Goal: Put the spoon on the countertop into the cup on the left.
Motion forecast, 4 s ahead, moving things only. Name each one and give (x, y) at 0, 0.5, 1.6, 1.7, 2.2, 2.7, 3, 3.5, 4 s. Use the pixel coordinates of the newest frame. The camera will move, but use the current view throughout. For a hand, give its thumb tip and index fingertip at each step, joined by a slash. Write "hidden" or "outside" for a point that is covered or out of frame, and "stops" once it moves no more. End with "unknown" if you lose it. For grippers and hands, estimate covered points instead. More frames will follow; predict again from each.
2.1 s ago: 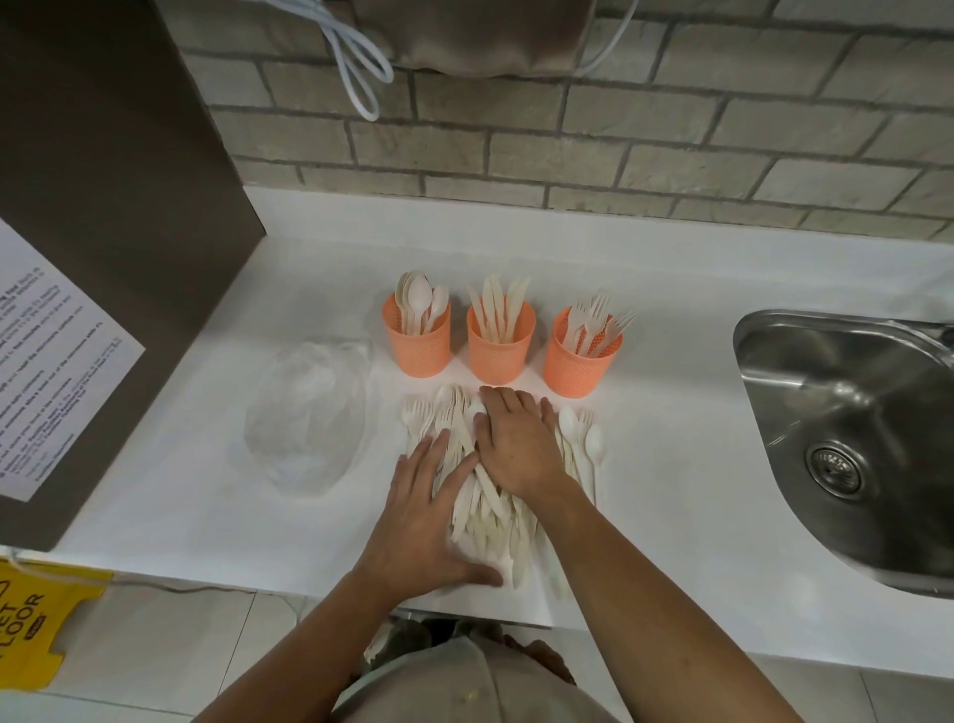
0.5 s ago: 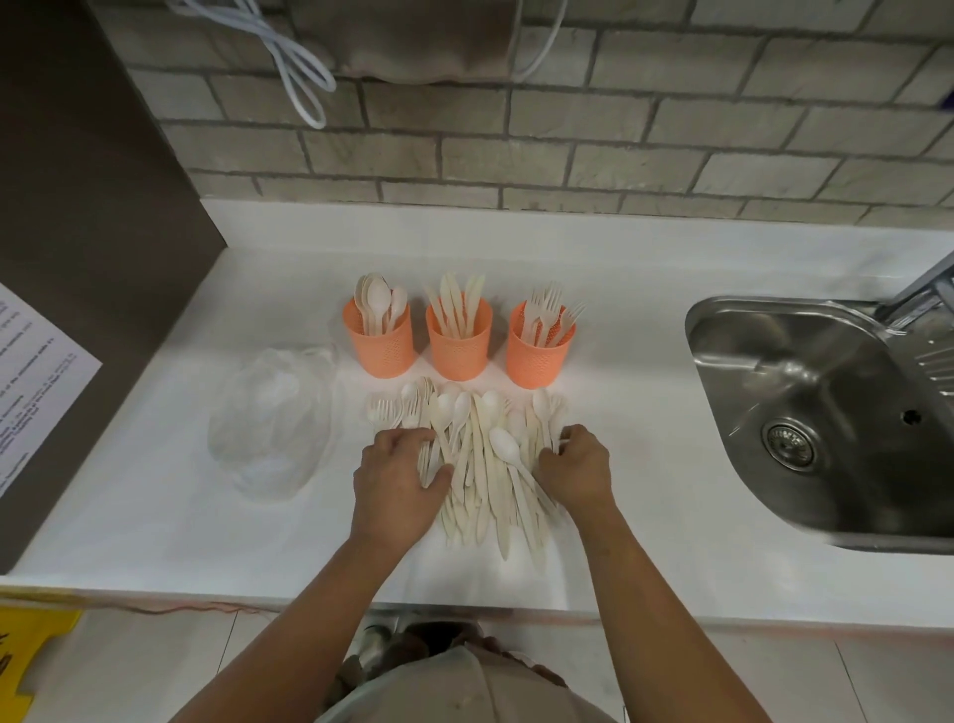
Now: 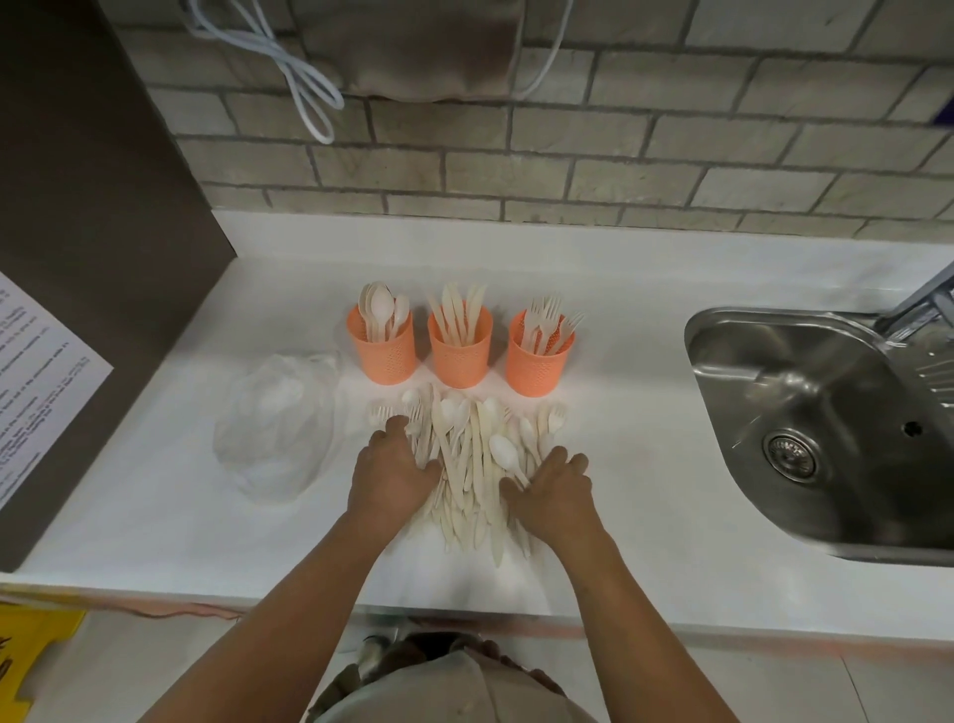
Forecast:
pile of plastic cutlery: (473, 471) (485, 471) (469, 496) stops
handful of mixed plastic cutlery: hidden (530, 434) (524, 414) (521, 397) (533, 366) (501, 333) (510, 329) (478, 344) (430, 357)
left hand: (439, 464)/(403, 423) (484, 456)/(469, 410) (509, 309)/(520, 304) (490, 303)/(499, 297) (473, 339)/(495, 335) (469, 347)/(468, 361) (464, 318)/(497, 329) (467, 300)/(484, 284) (443, 346)/(457, 363)
right hand: (509, 475)/(546, 469) (522, 469)/(533, 475) (496, 424)/(510, 455) (498, 422)/(515, 457) (500, 373)/(512, 400) (455, 328)/(463, 337) (459, 326)/(465, 330) (438, 377)/(455, 379) (401, 400)/(399, 388)

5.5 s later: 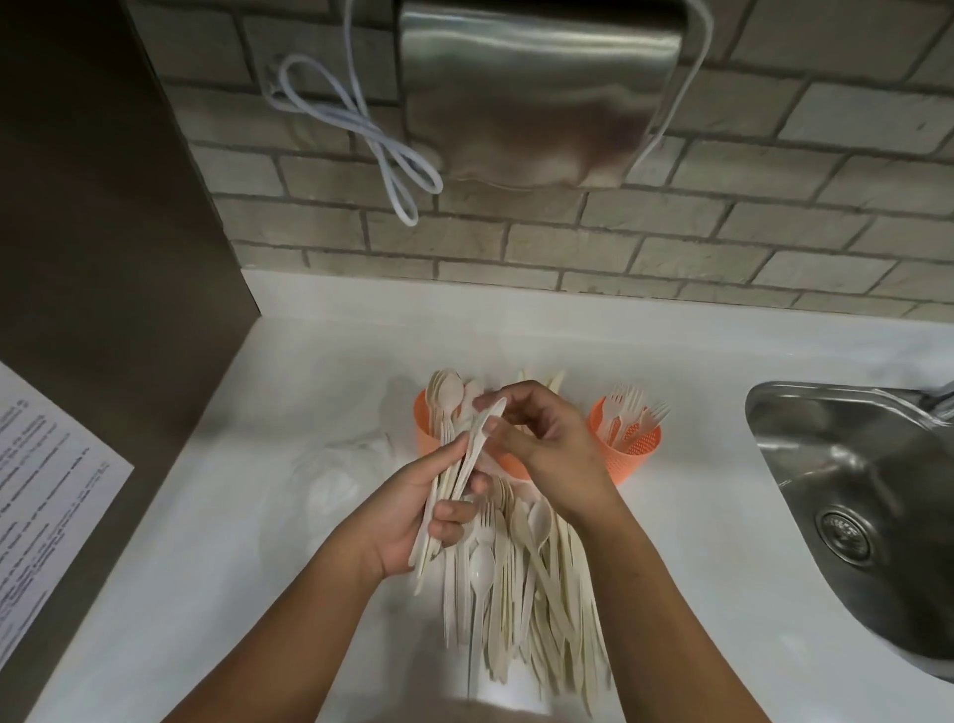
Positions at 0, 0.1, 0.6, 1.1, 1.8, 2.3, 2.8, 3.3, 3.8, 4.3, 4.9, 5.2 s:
handful of mixed plastic cutlery: (450, 484) (445, 481) (424, 450) (407, 443) (422, 455) (456, 465) (435, 455) (439, 467) (439, 465) (432, 447) (465, 461) (484, 454)
white plastic spoon: (480, 432) (477, 437) (467, 421) (483, 371) hidden hidden hidden hidden hidden hidden hidden hidden
white plastic spoon: hidden hidden hidden hidden hidden (481, 421) (484, 378) hidden hidden hidden hidden hidden
pair of cream plastic knives: hidden hidden hidden hidden hidden hidden hidden (465, 459) (473, 467) (503, 435) (536, 408) hidden
left hand: (473, 438)/(493, 463) (472, 438)/(486, 466) (456, 427)/(466, 428) (434, 433)/(439, 437) (447, 458)/(463, 444) (480, 478)/(494, 465) (453, 453)/(461, 435) (469, 448)/(474, 428) (474, 457)/(477, 445) (460, 436)/(476, 428) (484, 427)/(485, 427) (497, 431)/(508, 434)
right hand: (490, 422)/(489, 408) (489, 415)/(492, 408) (492, 398)/(487, 403) (515, 337)/(497, 326) (469, 388)/(454, 384) (503, 404)/(489, 401) (521, 349)/(510, 342) (483, 416)/(469, 417) (469, 433)/(466, 443) (536, 385)/(530, 395) (550, 381)/(563, 369) (507, 418)/(496, 409)

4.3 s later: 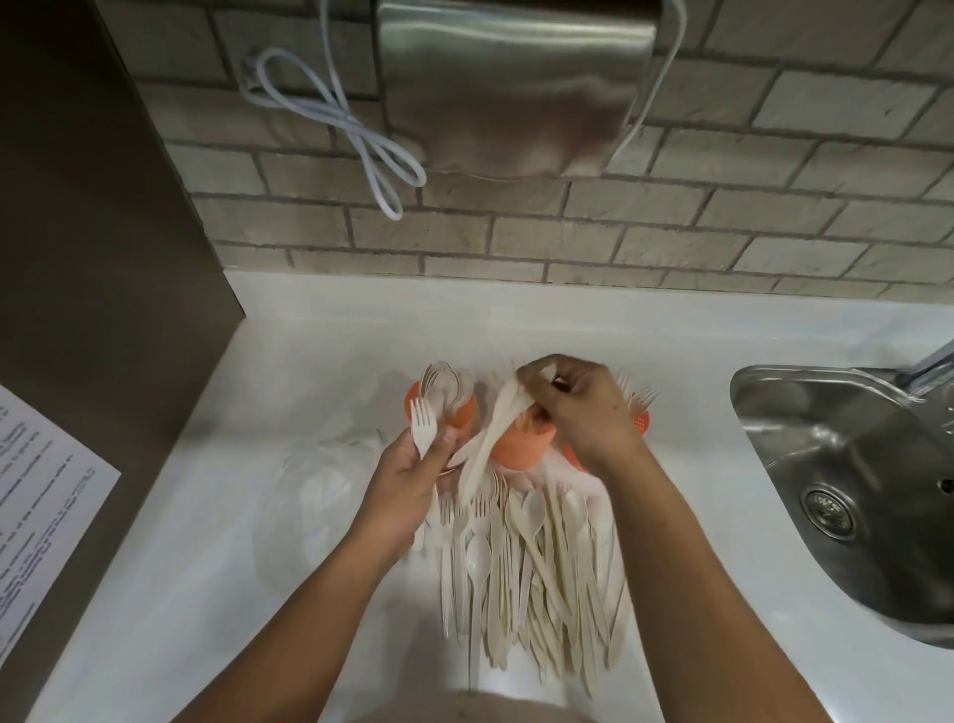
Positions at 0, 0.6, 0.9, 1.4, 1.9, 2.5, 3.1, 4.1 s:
handful of mixed plastic cutlery: (425, 440) (458, 452) (476, 444) (489, 440) hidden hidden hidden hidden
pair of cream plastic knives: (495, 425) (526, 398) hidden hidden hidden hidden hidden hidden
white plastic fork: hidden hidden hidden hidden (556, 417) (633, 400) hidden hidden
left hand: (452, 427)/(468, 419) (476, 417)/(477, 418) (489, 421)/(500, 424) (509, 441)/(504, 401) (555, 430)/(546, 419) (527, 496)/(511, 486) (523, 565)/(479, 544) (508, 560)/(450, 529)
right hand: (525, 374)/(520, 384) (539, 371)/(551, 359) (498, 408)/(487, 399) (500, 395)/(495, 410) (590, 374)/(581, 381) (641, 406)/(657, 371) (544, 562)/(571, 566) (565, 539)/(571, 557)

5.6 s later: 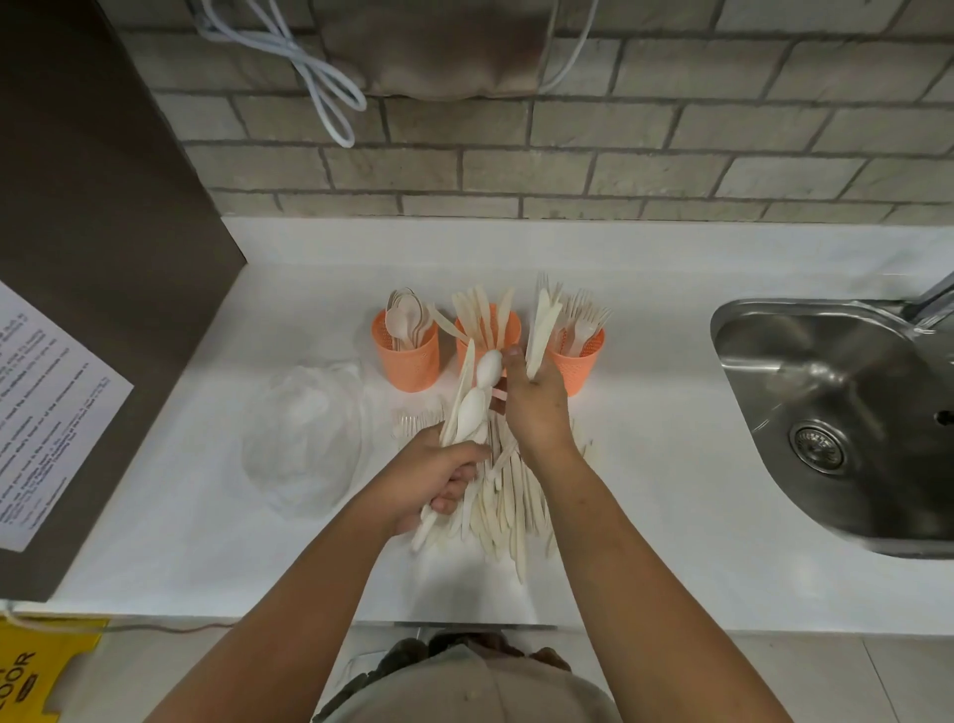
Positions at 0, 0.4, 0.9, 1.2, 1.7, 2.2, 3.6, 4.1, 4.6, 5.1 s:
bunch of plastic spoons and knives: (462, 425) (466, 426) (469, 417) (442, 396) (436, 281) (417, 295) (353, 343) (401, 344) (425, 348) (408, 339)
bunch of cream plastic knives: (541, 335) (537, 336) (528, 328) (547, 314) (501, 358) (517, 329) (440, 245) (501, 277) (509, 292) (558, 218)
white plastic spoon: hidden hidden hidden hidden (480, 353) (475, 349) (403, 303) hidden hidden hidden
white plastic spoon: hidden hidden hidden hidden hidden hidden (372, 323) (420, 323) (449, 327) (502, 277)
left hand: (489, 455)/(469, 456) (508, 457)/(487, 460) (512, 447)/(485, 458) (490, 406)/(471, 416) (478, 294)/(472, 289) (456, 299)/(454, 305) (373, 306)/(389, 309) (425, 310)/(441, 315) (453, 307)/(479, 315) (432, 329)/(446, 331)
right hand: (516, 346)/(498, 343) (509, 355)/(488, 357) (504, 346)/(479, 345) (508, 333)/(483, 336) (481, 354)/(469, 385) (496, 334)/(476, 354) (415, 268)/(415, 261) (461, 296)/(450, 296) (471, 319)/(465, 317) (552, 238)/(547, 255)

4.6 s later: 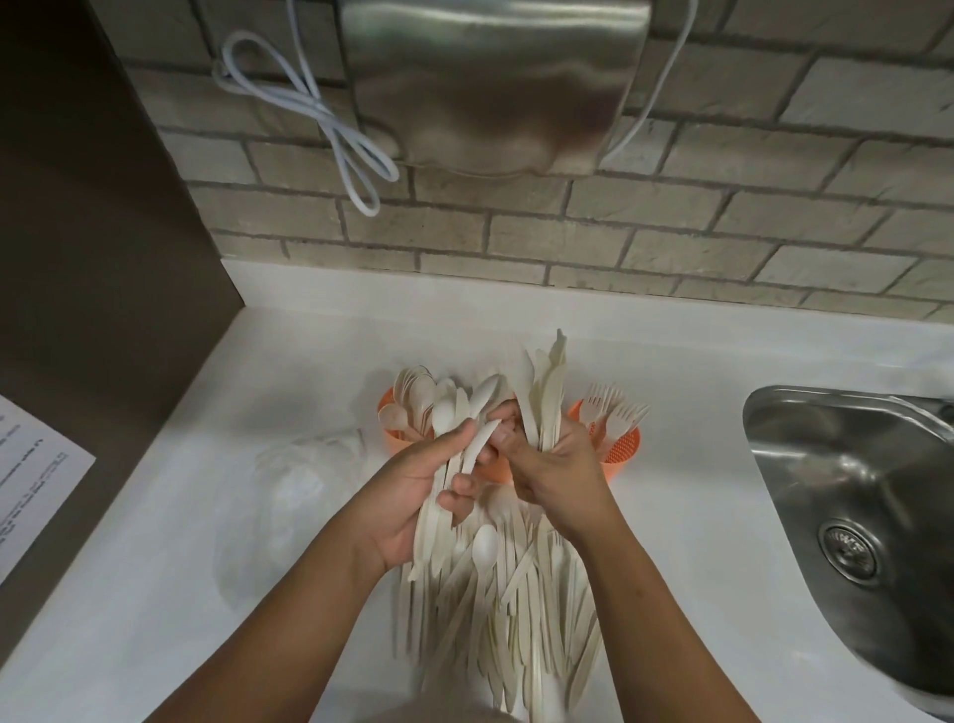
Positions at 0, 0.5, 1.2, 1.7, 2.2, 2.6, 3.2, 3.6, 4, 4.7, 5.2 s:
bunch of plastic spoons and knives: (444, 462) (422, 438) (465, 356) (473, 362) (465, 393) (454, 401) (427, 472) (411, 449) (429, 366) (417, 371) (466, 315)
bunch of cream plastic knives: (546, 400) (605, 315) (557, 392) (641, 394) (691, 376) (660, 367) (560, 393) (555, 384) (509, 412) (478, 404) (500, 376)
white plastic spoon: (477, 444) (537, 379) hidden hidden (532, 407) stops
white plastic fork: hidden hidden (532, 388) (536, 417) (646, 374) (633, 395) (610, 430) (610, 430) (610, 430) (610, 430) hidden
left hand: (483, 420)/(508, 421) (450, 429)/(466, 430) (514, 358)/(505, 368) (515, 373)/(510, 379) (500, 380)/(507, 397) (498, 401)/(494, 416) (480, 462)/(490, 468) (465, 452)/(466, 445) (488, 390)/(483, 401) (480, 387)/(457, 409) (499, 326)/(483, 327)
right hand: (501, 429)/(491, 422) (596, 337)/(588, 354) (534, 402)/(511, 418) (605, 406)/(582, 428) (641, 376)/(632, 407) (599, 376)/(628, 422) (495, 389)/(504, 450) (535, 390)/(524, 415) (482, 436)/(494, 483) (464, 429)/(466, 453) (538, 392)/(526, 373)

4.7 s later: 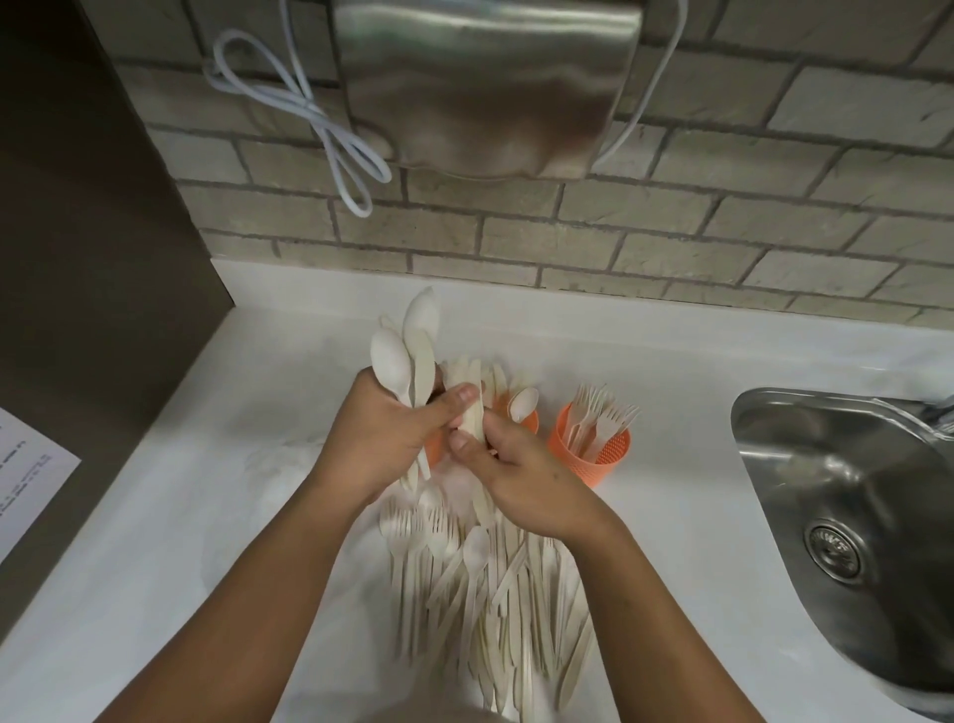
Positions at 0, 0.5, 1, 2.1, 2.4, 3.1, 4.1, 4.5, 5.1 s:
bunch of plastic spoons and knives: (408, 373) (458, 317) (381, 320) (398, 396) (426, 437) (362, 458) (384, 431) (411, 415) (481, 405)
bunch of cream plastic knives: (470, 405) (492, 378) (484, 418) (484, 418) (484, 418) (484, 418) (484, 418) (484, 418) hidden
white plastic spoon: (522, 407) (518, 406) (566, 349) hidden hidden hidden hidden hidden hidden
white plastic spoon: hidden hidden hidden (421, 346) (470, 388) (450, 383) hidden hidden hidden
cream plastic knife: hidden hidden hidden hidden hidden hidden (408, 387) (475, 397) hidden
left hand: (472, 388)/(449, 410) (491, 328)/(475, 329) (421, 326)/(417, 338) (437, 375)/(456, 390) (478, 420)/(492, 445) (404, 415)/(426, 437) (416, 436)/(428, 440) (444, 399)/(448, 445) (474, 417)/(473, 432)
right hand: (456, 430)/(457, 454) (530, 393)/(518, 374) (604, 309)/(594, 308) (502, 375)/(507, 339) (483, 372)/(477, 392) (470, 347)/(465, 347) (410, 373)/(404, 373) (523, 346)/(517, 353) (485, 396)/(474, 397)

